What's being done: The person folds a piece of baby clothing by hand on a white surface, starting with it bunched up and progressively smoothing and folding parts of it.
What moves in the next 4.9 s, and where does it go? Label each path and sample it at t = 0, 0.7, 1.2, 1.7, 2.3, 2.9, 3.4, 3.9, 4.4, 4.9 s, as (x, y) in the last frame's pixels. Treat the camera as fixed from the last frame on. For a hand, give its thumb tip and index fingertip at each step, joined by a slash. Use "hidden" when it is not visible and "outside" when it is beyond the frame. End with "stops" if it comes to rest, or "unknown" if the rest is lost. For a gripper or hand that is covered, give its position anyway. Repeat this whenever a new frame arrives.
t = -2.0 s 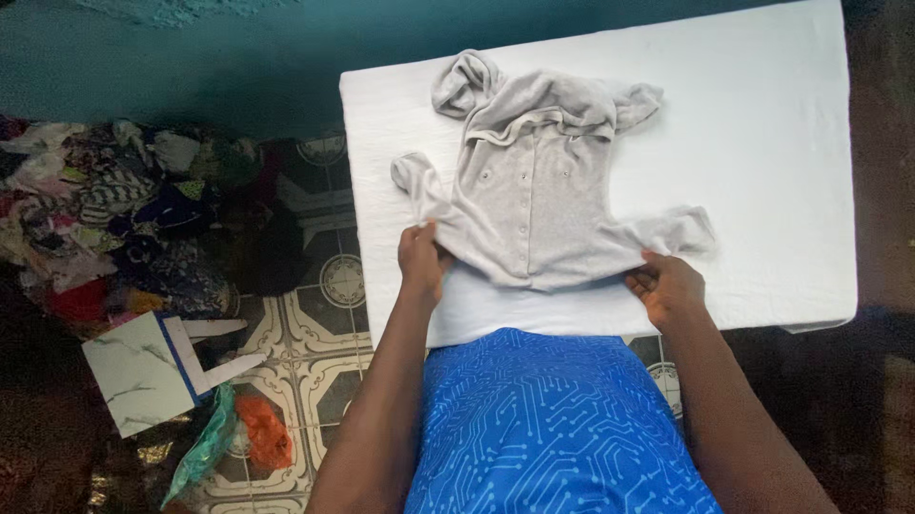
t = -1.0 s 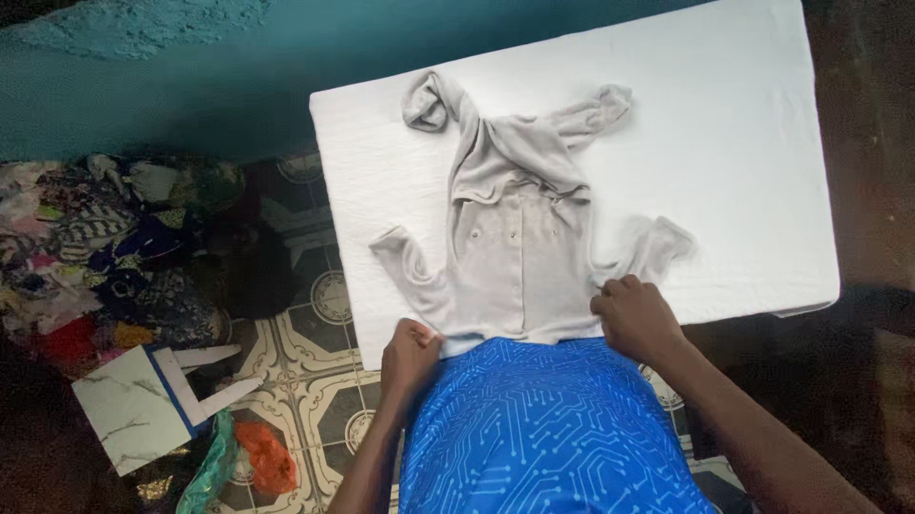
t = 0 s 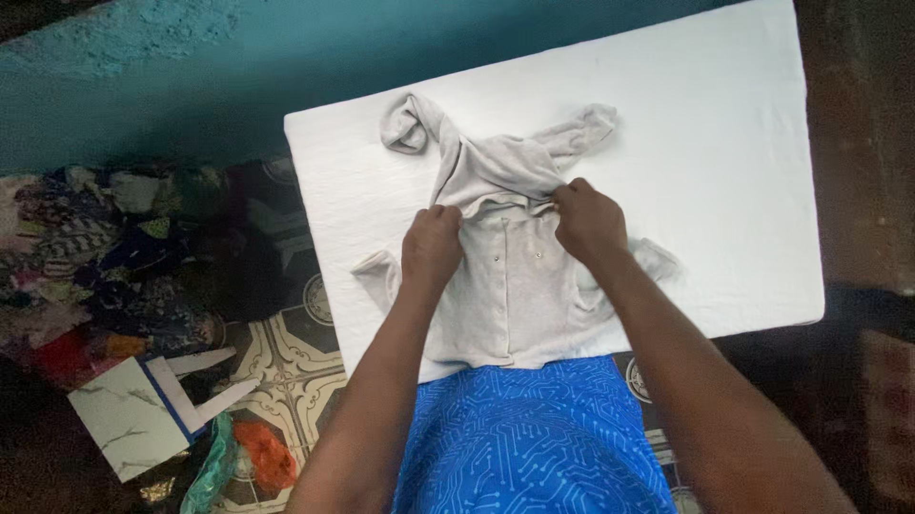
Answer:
light grey baby onesie: (506, 237) (502, 248) (503, 243) (504, 241) (493, 227) (484, 235) (491, 229) (488, 229) (482, 242) (463, 243)
left hand: (452, 226)/(456, 219) (473, 281)/(477, 268) (504, 272)/(509, 255) (514, 265)/(518, 243) (520, 213)/(496, 211) (437, 259)/(403, 254) (446, 253)/(438, 258) (461, 266)/(465, 268) (459, 256)/(465, 258) (447, 258)/(448, 255)
right hand: (565, 207)/(558, 202) (540, 268)/(536, 254) (541, 238)/(542, 236) (550, 239)/(551, 234) (541, 226)/(544, 221) (522, 241)/(523, 227) (469, 234)/(465, 228) (479, 242)/(481, 238) (469, 255)/(472, 241) (464, 253)/(464, 250)

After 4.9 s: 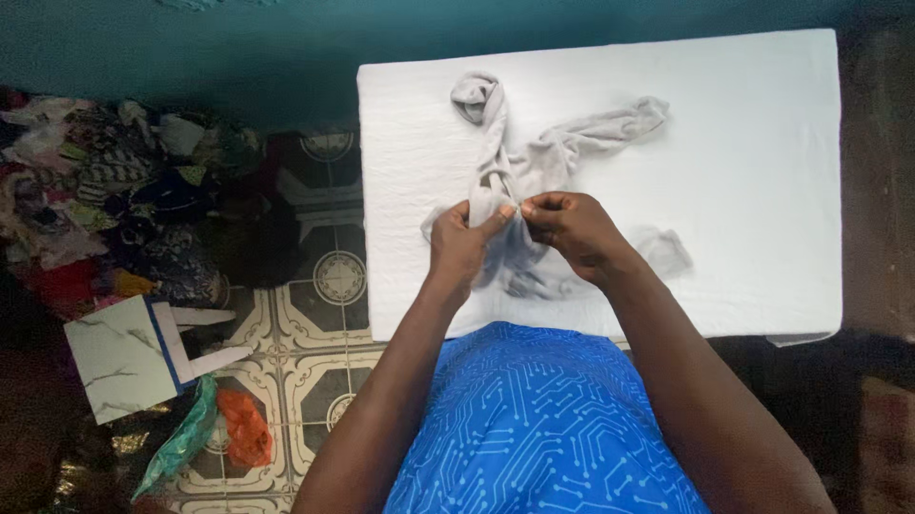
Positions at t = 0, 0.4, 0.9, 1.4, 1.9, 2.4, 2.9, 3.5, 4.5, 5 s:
left hand: (509, 210)/(507, 211) (512, 196)/(505, 197) (512, 202)/(505, 201) (504, 198)/(501, 200) (502, 197)/(500, 196) (493, 198)/(489, 194) (470, 202)/(465, 207) (514, 244)/(505, 233) (513, 233)/(503, 235) (513, 236)/(515, 246)
right hand: (524, 210)/(520, 211) (525, 200)/(525, 192) (530, 202)/(530, 196) (514, 209)/(516, 201) (514, 213)/(511, 200) (535, 218)/(538, 191) (527, 242)/(542, 225) (532, 246)/(542, 220) (532, 231)/(530, 227) (543, 216)/(539, 226)

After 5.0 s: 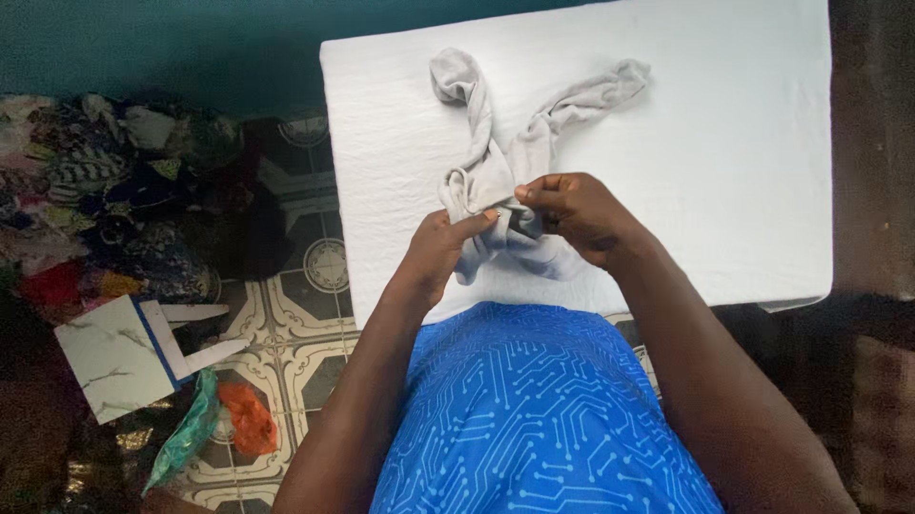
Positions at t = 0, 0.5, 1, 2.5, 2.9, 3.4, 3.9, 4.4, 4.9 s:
light grey baby onesie: (506, 194) (502, 191) (501, 191) (500, 187) (506, 195) (536, 196) stops
left hand: (490, 216)/(495, 226) (480, 198)/(494, 220) (475, 193)/(489, 214) (489, 203)/(491, 200) (472, 192)/(483, 177) (471, 220)/(426, 201) (508, 192)/(509, 189) (516, 186)/(513, 182) (500, 166)/(498, 173)
right hand: (521, 193)/(518, 204) (515, 206)/(510, 211) (511, 215)/(508, 205) (521, 235)/(502, 209) (546, 189)/(524, 202) (551, 200)/(553, 161) (551, 211)/(552, 188) (559, 198)/(549, 191) (551, 211)/(560, 176)

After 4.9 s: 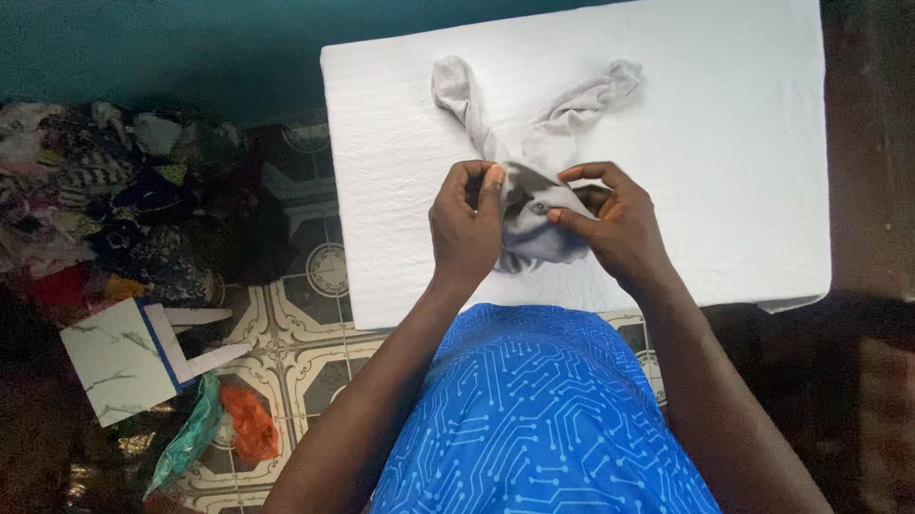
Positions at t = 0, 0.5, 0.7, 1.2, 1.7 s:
left hand: (500, 169)/(499, 176) (536, 203)/(537, 195) (532, 203)/(537, 189) (522, 210)/(533, 189) (526, 221)/(540, 202)

